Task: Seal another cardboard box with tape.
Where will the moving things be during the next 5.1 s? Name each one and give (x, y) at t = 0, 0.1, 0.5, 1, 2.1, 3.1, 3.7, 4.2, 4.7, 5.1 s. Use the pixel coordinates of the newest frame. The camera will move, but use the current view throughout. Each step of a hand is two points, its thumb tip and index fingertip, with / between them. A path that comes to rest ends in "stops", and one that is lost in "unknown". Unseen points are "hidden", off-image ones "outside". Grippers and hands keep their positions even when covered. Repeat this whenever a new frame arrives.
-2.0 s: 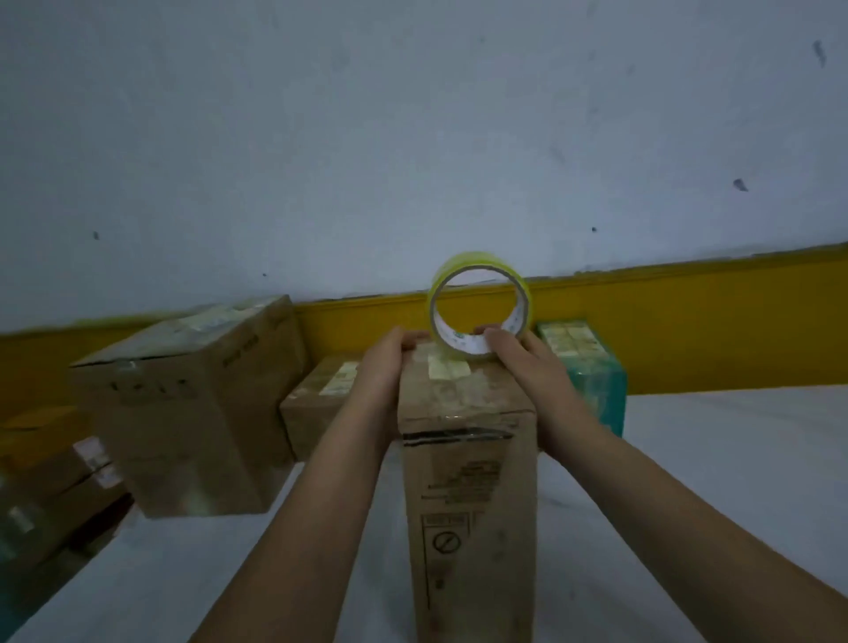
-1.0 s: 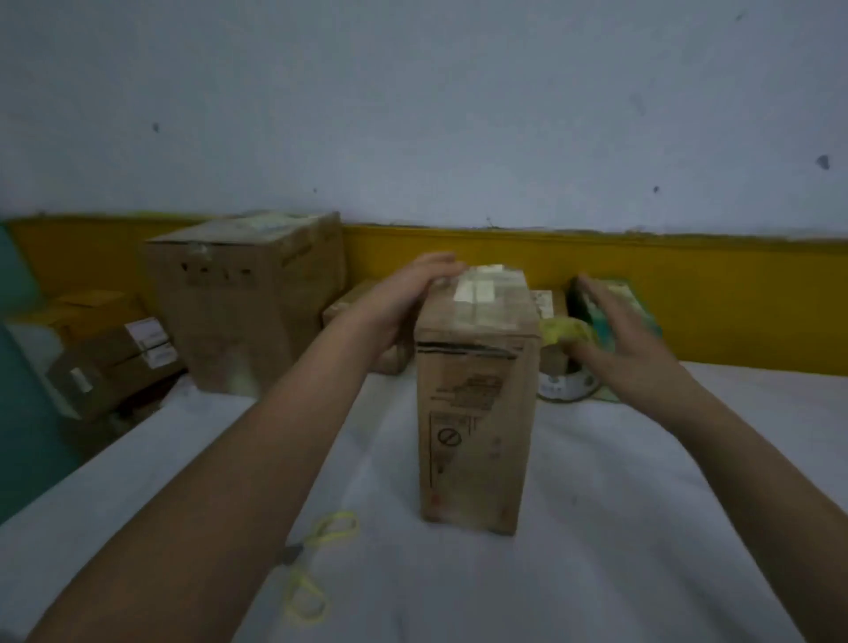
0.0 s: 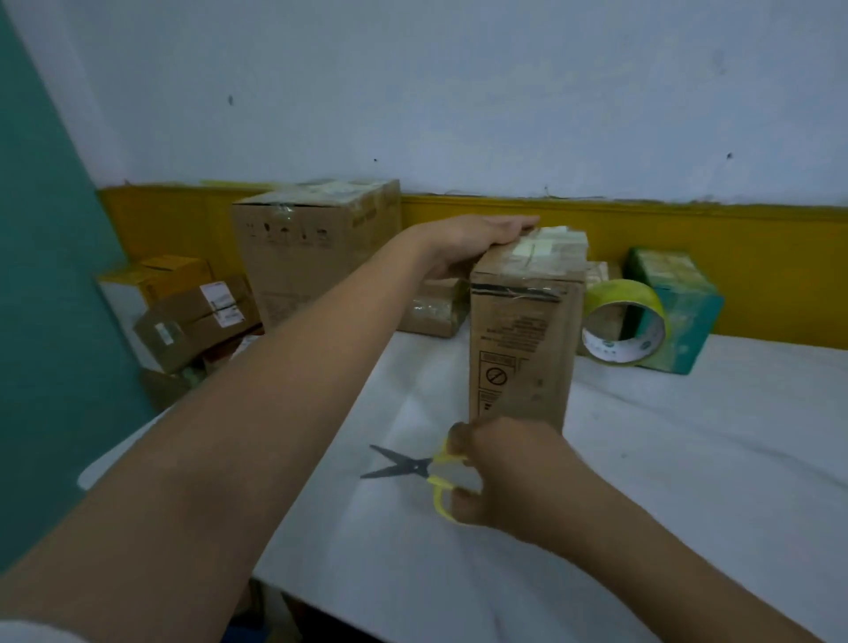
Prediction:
brown cardboard box with black printed panel: (527, 338) (512, 323) (513, 347) (515, 306) stops
roll of yellowish clear tape: (623, 323) (623, 323) (623, 323) (623, 323) (584, 319) (571, 325) (548, 358) (545, 377) (515, 417) (282, 588)
yellow-handled scissors: (427, 469) (492, 437) (662, 244) (569, 232) (595, 190) (610, 284) (642, 328) (626, 430) (627, 421) (627, 421)
left hand: (520, 228)/(535, 227) (517, 228)/(540, 227) (588, 287)/(590, 229) (490, 254)/(496, 217) (588, 290)/(574, 297) (585, 298)/(580, 301) (562, 329)/(557, 328) (553, 351)/(555, 346) (520, 368)/(548, 388) (316, 502)/(285, 439)
right hand: (438, 485)/(447, 449) (508, 473)/(515, 427) (646, 259)/(645, 271) (566, 256)/(568, 216) (588, 201)/(587, 206) (606, 285)/(621, 304) (627, 347)/(629, 335) (648, 422)/(645, 418) (510, 362)/(517, 365) (311, 475)/(315, 485)

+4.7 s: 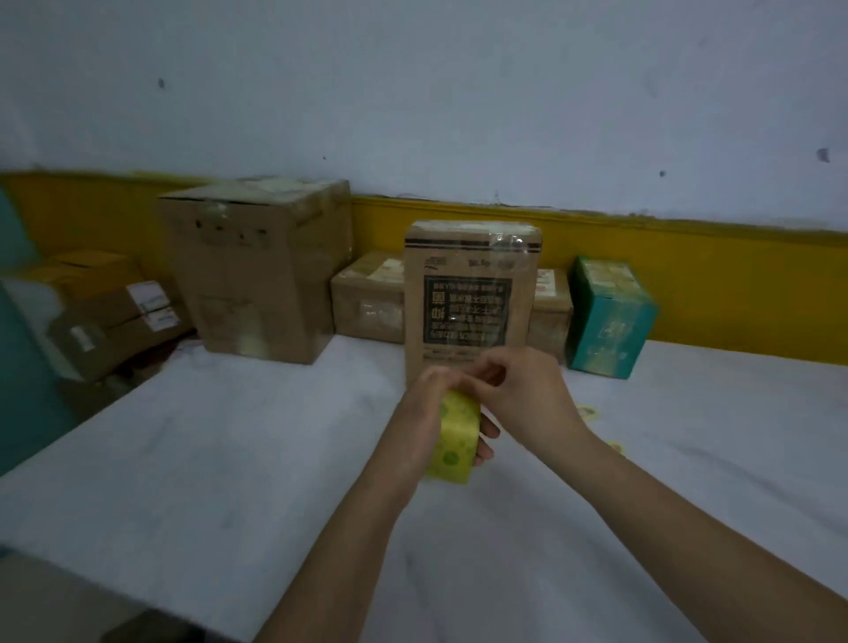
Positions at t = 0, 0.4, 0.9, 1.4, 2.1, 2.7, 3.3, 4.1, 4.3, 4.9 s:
brown cardboard box with black printed panel: (469, 308) (469, 308) (469, 308) (469, 308) (469, 308) (470, 321) (469, 316) (501, 296) (527, 292) (824, 348)
roll of yellowish clear tape: (454, 435) (200, 633) outside outside outside hidden hidden hidden hidden hidden
left hand: (462, 382)/(490, 402) (233, 543)/(200, 470) (195, 607)/(150, 552) (204, 582)/(94, 537) (249, 441)/(247, 396) (468, 238)/(469, 237) (464, 247)/(462, 204) (488, 284)/(493, 199) (502, 293)/(472, 157) (845, 394)/(790, 275)
right hand: (452, 376)/(459, 378) (229, 511)/(232, 523) (193, 563)/(199, 569) (235, 528)/(273, 500) (278, 492)/(280, 468) (495, 239)/(482, 228) (493, 265)/(488, 239) (542, 267)/(538, 200) (568, 279)/(601, 165) outside

